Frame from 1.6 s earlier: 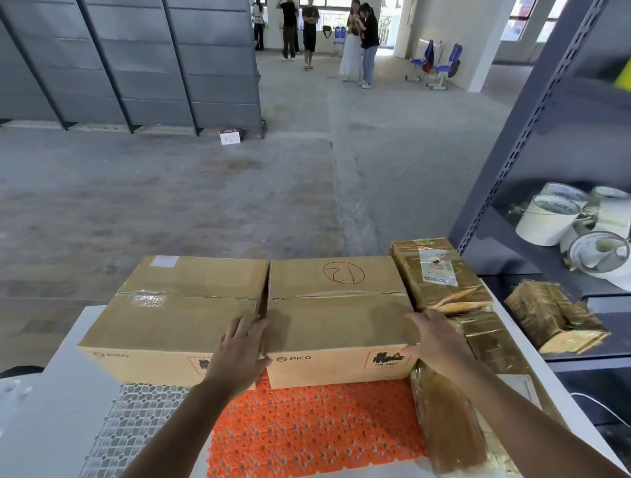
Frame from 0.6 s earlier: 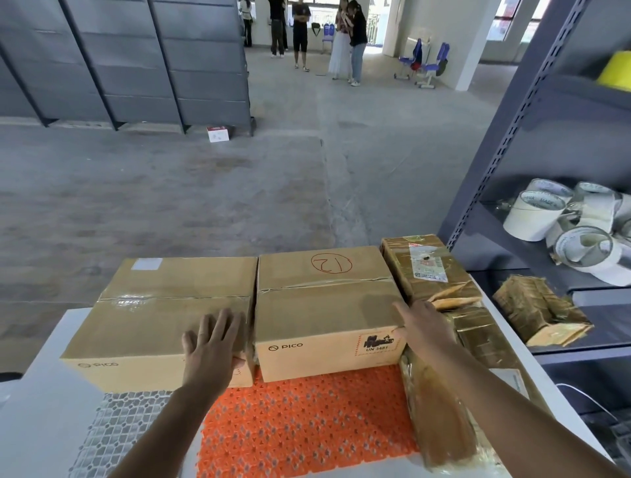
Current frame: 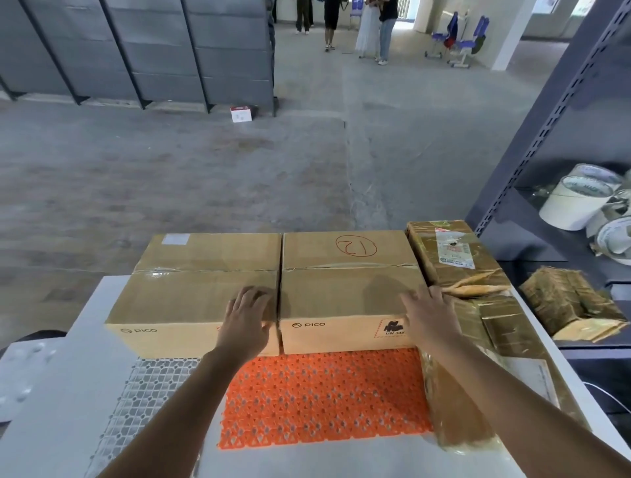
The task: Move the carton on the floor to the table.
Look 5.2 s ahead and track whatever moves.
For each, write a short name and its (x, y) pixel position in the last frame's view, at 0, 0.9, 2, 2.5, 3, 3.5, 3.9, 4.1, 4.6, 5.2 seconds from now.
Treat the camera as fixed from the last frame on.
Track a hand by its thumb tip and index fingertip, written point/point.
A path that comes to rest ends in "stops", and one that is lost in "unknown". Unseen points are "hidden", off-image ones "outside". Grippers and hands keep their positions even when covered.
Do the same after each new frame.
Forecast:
PICO carton with red number and slash: hidden outside outside outside outside hidden outside outside (368, 427) (369, 413)
left hand: (268, 327)/(269, 297) (168, 364)/(163, 328) outside outside outside outside outside outside/(231, 467) (289, 416)/(291, 404) (294, 398)/(289, 378)
right hand: (402, 312)/(401, 293) (234, 341)/(228, 324) outside outside outside outside (379, 462)/(377, 446) (425, 435)/(425, 416) (446, 384)/(454, 381) (442, 375)/(451, 368)

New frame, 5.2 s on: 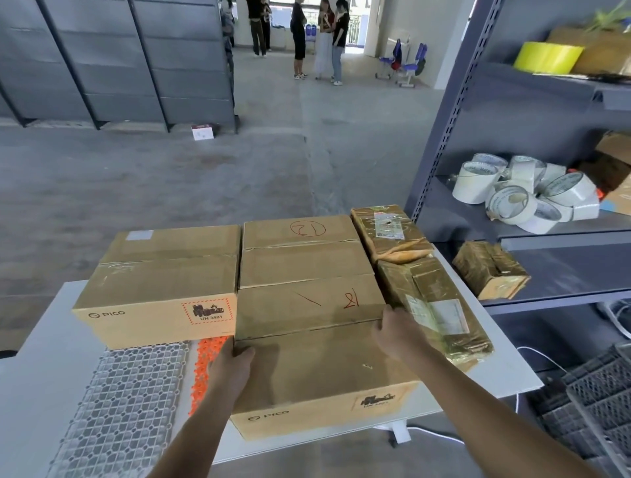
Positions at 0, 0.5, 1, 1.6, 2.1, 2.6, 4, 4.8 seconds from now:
PICO carton with red number and slash: (315, 350) (321, 349) (317, 346) (350, 333) stops
PICO carton with plain top: outside outside outside outside outside outside outside (155, 387)
left hand: (253, 348)/(250, 338) (252, 347)/(248, 337) (246, 353)/(232, 335) (59, 413)/(47, 390) outside outside outside outside/(1, 418)
right hand: (376, 318)/(385, 315) (381, 317)/(390, 311) (366, 322)/(371, 302) (137, 382)/(150, 348) outside outside outside (189, 354)/(216, 358)

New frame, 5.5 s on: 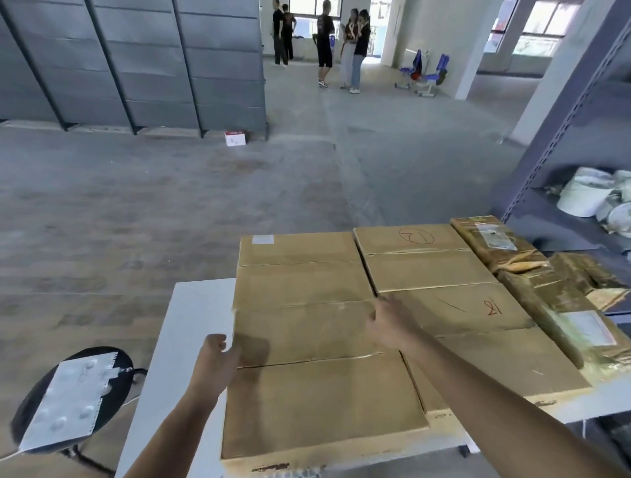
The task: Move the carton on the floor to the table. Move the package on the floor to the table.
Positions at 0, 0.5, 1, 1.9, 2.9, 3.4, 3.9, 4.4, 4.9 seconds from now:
PICO carton with plain top: (315, 375) (317, 376) (317, 376) (318, 389) (318, 367) (312, 363) stops
left hand: (235, 348)/(225, 344) (245, 288)/(240, 290) (246, 290)/(250, 284) (251, 319)/(245, 326) (247, 332)/(240, 334) (227, 363)/(208, 351) outside outside unknown
right hand: (372, 313)/(377, 309) (359, 280)/(364, 283) (356, 268)/(362, 279) (378, 327)/(382, 327) (379, 322)/(392, 306) (342, 323)/(344, 300) (184, 439)/(178, 401) outside outside

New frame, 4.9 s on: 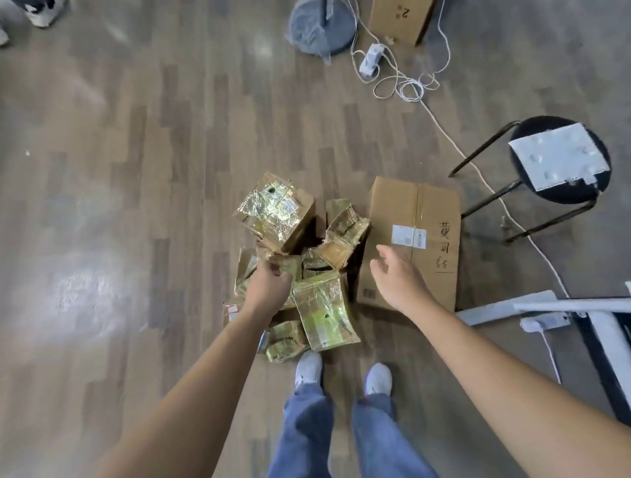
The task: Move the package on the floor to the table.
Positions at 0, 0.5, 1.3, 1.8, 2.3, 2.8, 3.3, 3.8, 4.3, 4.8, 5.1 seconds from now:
package wrapped in yellow-green tape: (325, 310) (326, 314) (383, 271) outside hidden outside outside outside outside outside outside
left hand: (285, 271)/(275, 261) (305, 304)/(301, 304) (365, 246)/(365, 249) unknown
right hand: (375, 258)/(377, 245) (342, 293)/(346, 275) (468, 259)/(476, 247) unknown

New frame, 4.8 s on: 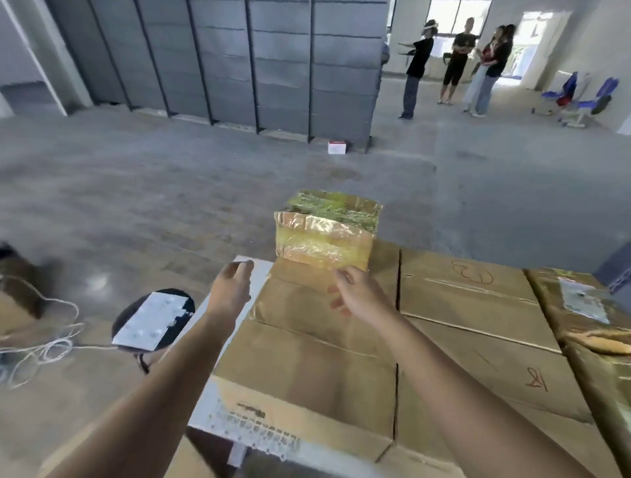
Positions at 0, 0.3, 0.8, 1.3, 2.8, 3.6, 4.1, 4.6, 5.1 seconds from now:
taped box package with green label: outside outside outside outside outside outside (293, 355) (302, 288) (303, 282)
left hand: (249, 261)/(253, 273) (154, 367)/(162, 370) outside unknown
right hand: (334, 270)/(331, 275) (238, 325)/(232, 335) outside outside outside (123, 451)/(121, 456) (398, 278)/(398, 285) (357, 244)/(370, 255) (361, 257)/(358, 263)

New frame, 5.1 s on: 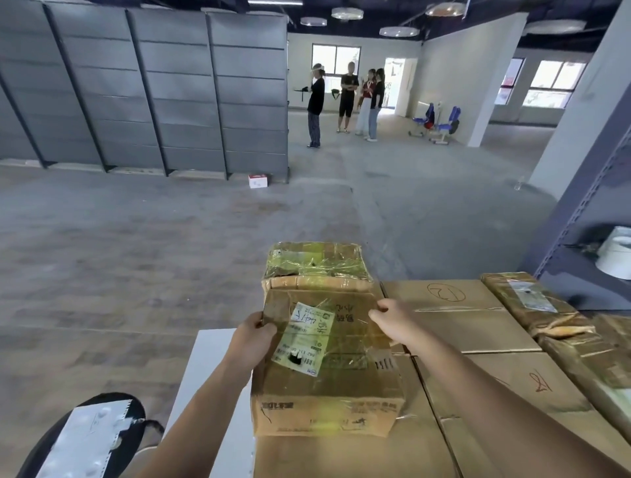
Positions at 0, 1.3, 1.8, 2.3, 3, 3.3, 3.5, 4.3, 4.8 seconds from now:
taped box package with green label: (327, 360) (344, 407) stops
right hand: (372, 313)/(369, 318) outside unknown

